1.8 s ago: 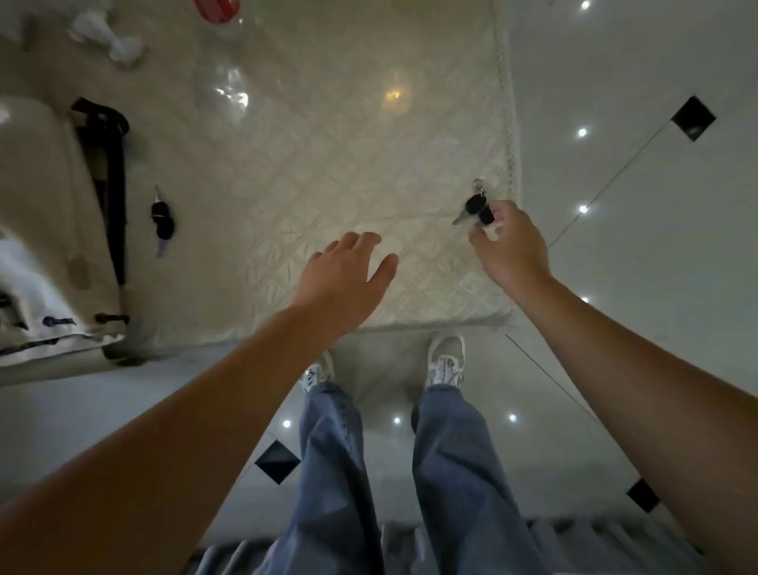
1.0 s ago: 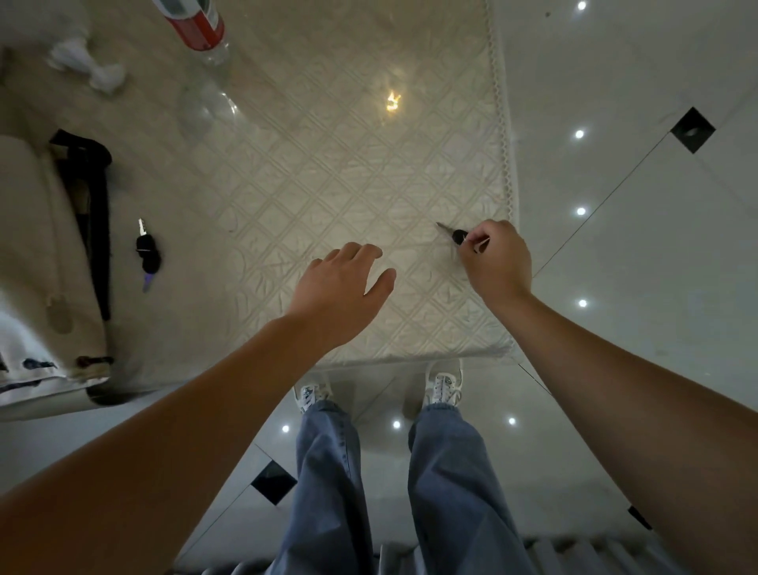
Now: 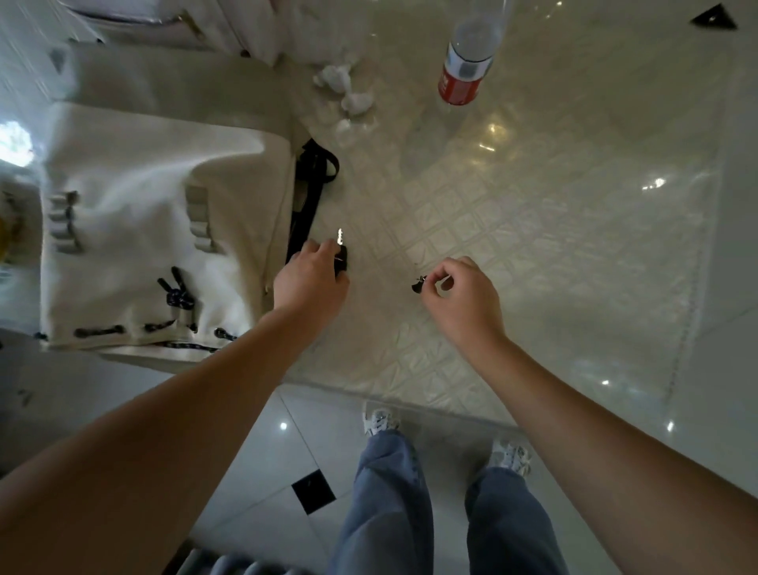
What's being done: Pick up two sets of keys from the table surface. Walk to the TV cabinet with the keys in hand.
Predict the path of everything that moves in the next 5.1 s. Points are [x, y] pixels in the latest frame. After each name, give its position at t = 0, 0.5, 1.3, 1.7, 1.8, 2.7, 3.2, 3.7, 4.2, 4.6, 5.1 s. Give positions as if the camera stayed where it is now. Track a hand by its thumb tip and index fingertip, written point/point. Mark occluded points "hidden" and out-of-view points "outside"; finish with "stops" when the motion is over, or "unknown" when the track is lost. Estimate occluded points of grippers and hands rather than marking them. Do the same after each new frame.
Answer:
black-headed keys on a ring: [419, 286] [408, 289] [533, 329] hidden hidden hidden hidden hidden hidden hidden hidden
black-headed keys on a ring: [341, 257] [349, 260] [450, 322] hidden hidden hidden hidden hidden hidden hidden hidden
left hand: [343, 268]/[335, 247] [335, 262]/[336, 265] [460, 336]/[442, 342] unknown
right hand: [429, 284]/[431, 288] [418, 291]/[419, 293] [548, 317]/[560, 327] unknown

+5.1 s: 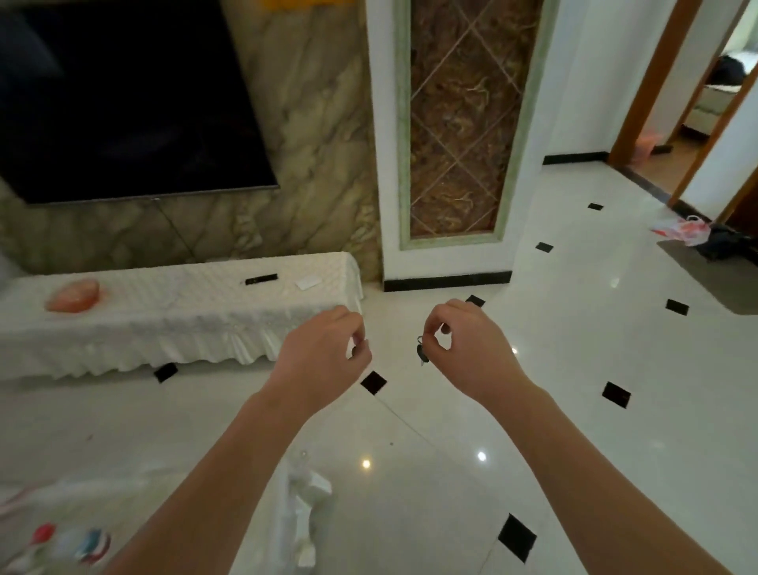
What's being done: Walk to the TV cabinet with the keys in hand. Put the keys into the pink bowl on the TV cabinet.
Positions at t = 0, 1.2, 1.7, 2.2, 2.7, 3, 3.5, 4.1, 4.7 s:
black-headed keys on a ring: [423, 352] [253, 212] [220, 187] [139, 203] [42, 213] [5, 220] outside outside outside
black-headed keys on a ring: hidden hidden [202, 192] [117, 212] [18, 220] outside outside outside outside
left hand: [366, 345]/[359, 347] [232, 208]/[226, 209] [196, 189]/[192, 188] [106, 203]/[103, 208] [5, 213]/[2, 218] outside outside outside outside
right hand: [424, 337]/[428, 338] [253, 199]/[254, 199] [210, 179]/[212, 178] [129, 196]/[131, 196] [31, 205]/[34, 204] outside outside outside outside

